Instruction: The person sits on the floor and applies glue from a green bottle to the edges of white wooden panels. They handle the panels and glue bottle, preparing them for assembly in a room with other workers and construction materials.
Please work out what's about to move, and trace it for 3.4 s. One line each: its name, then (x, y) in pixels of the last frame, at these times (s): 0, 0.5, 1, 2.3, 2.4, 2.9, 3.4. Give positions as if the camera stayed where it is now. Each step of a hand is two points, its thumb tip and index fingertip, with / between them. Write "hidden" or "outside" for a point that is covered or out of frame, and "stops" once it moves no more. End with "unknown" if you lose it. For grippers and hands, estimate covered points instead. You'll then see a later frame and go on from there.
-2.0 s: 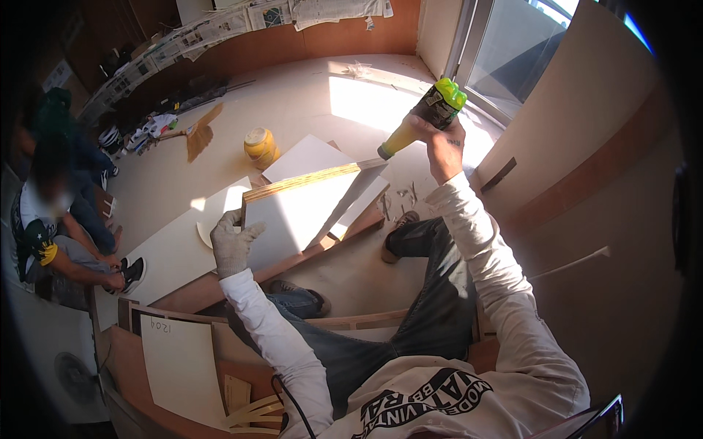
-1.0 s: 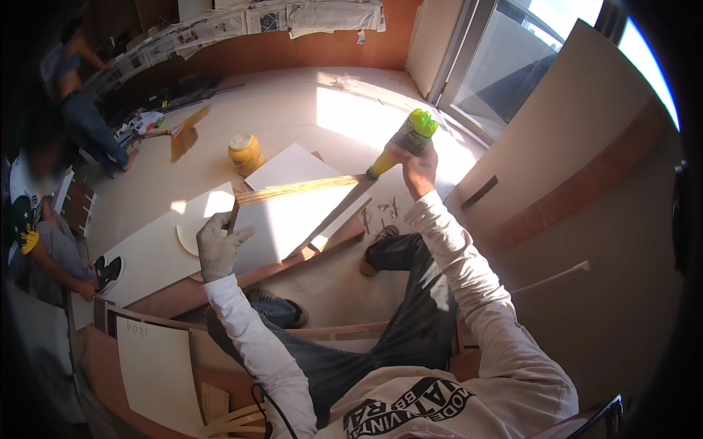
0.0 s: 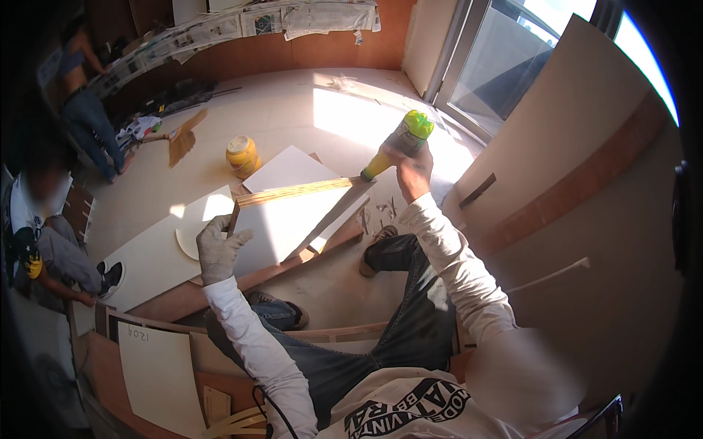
green plastic glue bottle: (400, 143) (387, 141) (392, 143) (388, 140) (388, 140) (396, 143) (263, 146)
white laminated plywood panel: (289, 221) (287, 220) (283, 219) (273, 222) (274, 221) (275, 220) (274, 228)
left hand: (250, 232)/(236, 223) (252, 232)/(237, 221) (247, 233)/(233, 225) (234, 239)/(220, 230) (236, 239)/(222, 229) (236, 237)/(223, 228) (251, 233)/(236, 223)
right hand: (387, 147)/(396, 138) (373, 147)/(384, 136) (375, 151)/(386, 139) (374, 147)/(385, 134) (375, 147)/(386, 135) (383, 149)/(394, 140) (243, 172)/(269, 136)

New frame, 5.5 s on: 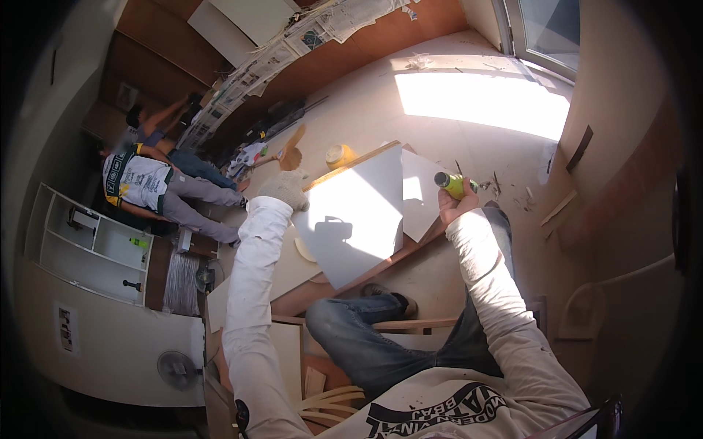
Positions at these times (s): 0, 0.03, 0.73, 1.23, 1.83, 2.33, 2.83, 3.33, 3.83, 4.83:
green plastic glue bottle: (457, 187) (454, 188) (461, 187) (474, 184) (477, 179) (476, 181) (474, 178) (483, 175) (455, 178) (312, 186)
white laminated plywood panel: (350, 216) (352, 215) (358, 212) (364, 213) (348, 230) (332, 242) (333, 227) (323, 242) (321, 248) (325, 268)
left hand: (303, 203)/(305, 177) (303, 200)/(306, 176) (344, 172)/(344, 163) (342, 193)/(341, 181) (323, 223)/(320, 209) (303, 242)/(295, 230) (305, 224)/(291, 209) (296, 254)/(282, 245) (291, 260)/(280, 249) (297, 282)/(284, 272)
right hand: (469, 177)/(461, 178) (466, 179)/(458, 179) (473, 179)/(465, 179) (486, 175)/(477, 176) (488, 171)/(478, 172) (484, 170)/(476, 172) (485, 166)/(476, 169) (489, 163)/(479, 165) (463, 166)/(454, 168) (299, 205)/(308, 182)

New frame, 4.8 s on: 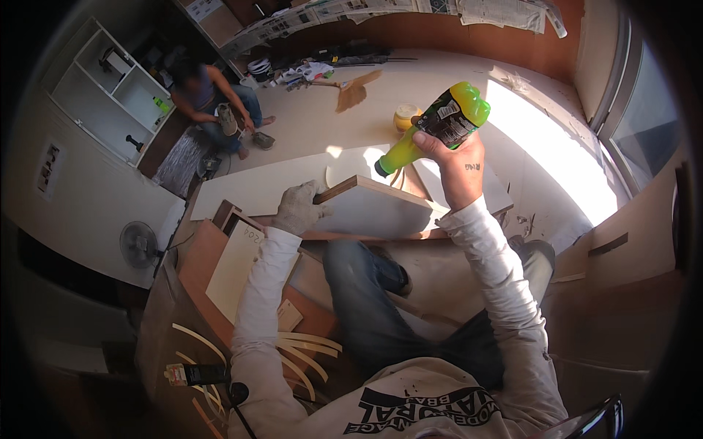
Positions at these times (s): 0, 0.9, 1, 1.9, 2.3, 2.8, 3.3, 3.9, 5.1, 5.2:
green plastic glue bottle: (437, 126) (380, 107) (378, 106) (380, 107) (375, 118) (403, 138) (403, 147) (384, 132) (374, 139) (375, 133)
white laminated plywood panel: (368, 211) (348, 208) (349, 207) (353, 206) (351, 207) (350, 209) (354, 214) (362, 212) (352, 216) (353, 215)
left hand: (332, 210)/(322, 194) (321, 216)/(305, 200) (321, 215)/(307, 199) (321, 213)/(308, 196) (322, 214)/(309, 199) (319, 219)/(305, 207) (316, 224)/(301, 211) (324, 220)/(311, 204) (318, 224)/(305, 209) (319, 224)/(306, 209)
right hand: (417, 135)/(431, 120) (371, 103)/(377, 100) (370, 103)/(378, 99) (371, 103)/(379, 99) (365, 115)/(373, 112) (388, 140)/(401, 129) (387, 152)/(402, 140) (362, 141)/(384, 122) (352, 150)/(372, 130) (354, 144)/(376, 125)

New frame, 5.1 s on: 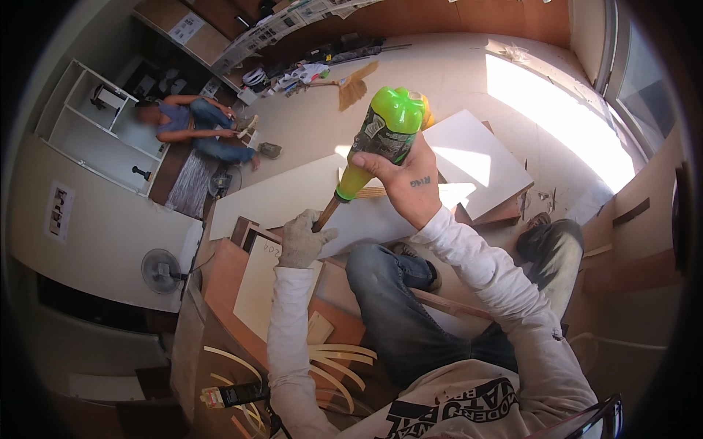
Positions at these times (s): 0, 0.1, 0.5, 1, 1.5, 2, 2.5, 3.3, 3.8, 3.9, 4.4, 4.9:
green plastic glue bottle: (380, 140) (381, 134) (435, 153) (439, 148) (493, 156) (464, 150) (465, 154) (461, 152) (459, 153) (445, 152) (446, 153) (459, 148)
white laminated plywood panel: (370, 221) (371, 220) (376, 221) (373, 217) (386, 211) (381, 213) (376, 213) (379, 213) (378, 215) (379, 215) (380, 216) (389, 211)
left hand: (335, 234)/(321, 221) (336, 234)/(321, 220) (332, 234)/(319, 222) (339, 231)/(321, 217) (345, 222)/(332, 206) (332, 226)/(319, 215) (329, 224)/(316, 214) (333, 223)/(319, 212) (333, 226)/(318, 215) (333, 226)/(318, 214) (330, 225)/(317, 213) (342, 217)/(330, 204)
right hand: (358, 157)/(377, 131) (360, 150)/(380, 125) (420, 157)/(435, 143) (426, 154)/(435, 141) (495, 151)/(494, 150) (457, 149)/(464, 141) (454, 154)/(467, 145) (451, 152)/(463, 146) (449, 151)/(462, 145) (435, 154)/(447, 143) (435, 155)/(448, 143) (447, 148)/(461, 138)

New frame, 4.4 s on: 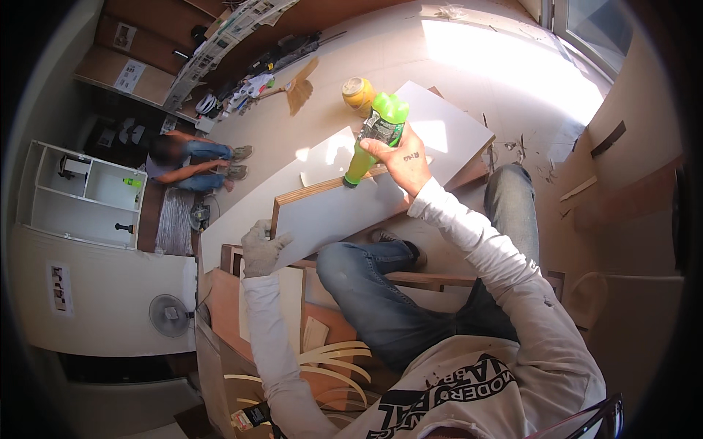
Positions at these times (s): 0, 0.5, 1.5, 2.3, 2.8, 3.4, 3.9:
green plastic glue bottle: (376, 137) (387, 128) (424, 122) (432, 132) (413, 129) (424, 130) (397, 127)
right hand: (363, 143)/(377, 125) (372, 133)/(387, 117) (415, 123)/(428, 117) (424, 130)/(435, 126) (404, 129)/(417, 123) (416, 131)/(431, 125) (387, 131)/(403, 120)

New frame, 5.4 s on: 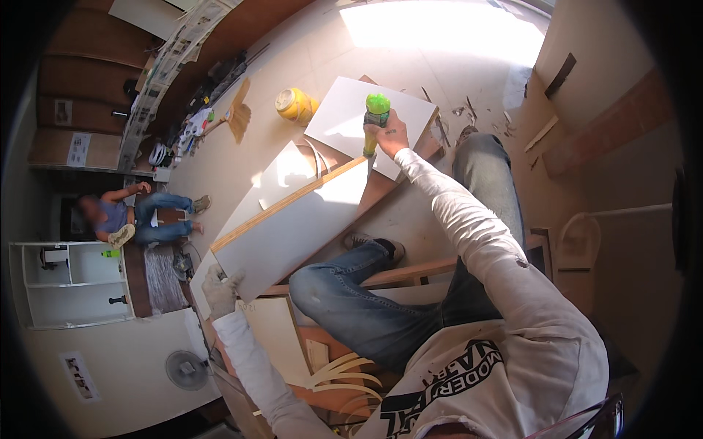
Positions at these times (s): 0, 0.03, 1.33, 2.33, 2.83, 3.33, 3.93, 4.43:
green plastic glue bottle: (375, 122) (378, 123) (382, 122) (377, 123) (381, 121) (384, 121) (380, 122) (346, 126)
right hand: (365, 127)/(377, 117) (369, 126)/(381, 117) (374, 127)/(387, 119) (370, 123)/(383, 115) (373, 122)/(387, 113) (378, 122)/(392, 114) (373, 123)/(386, 117) (338, 130)/(354, 117)

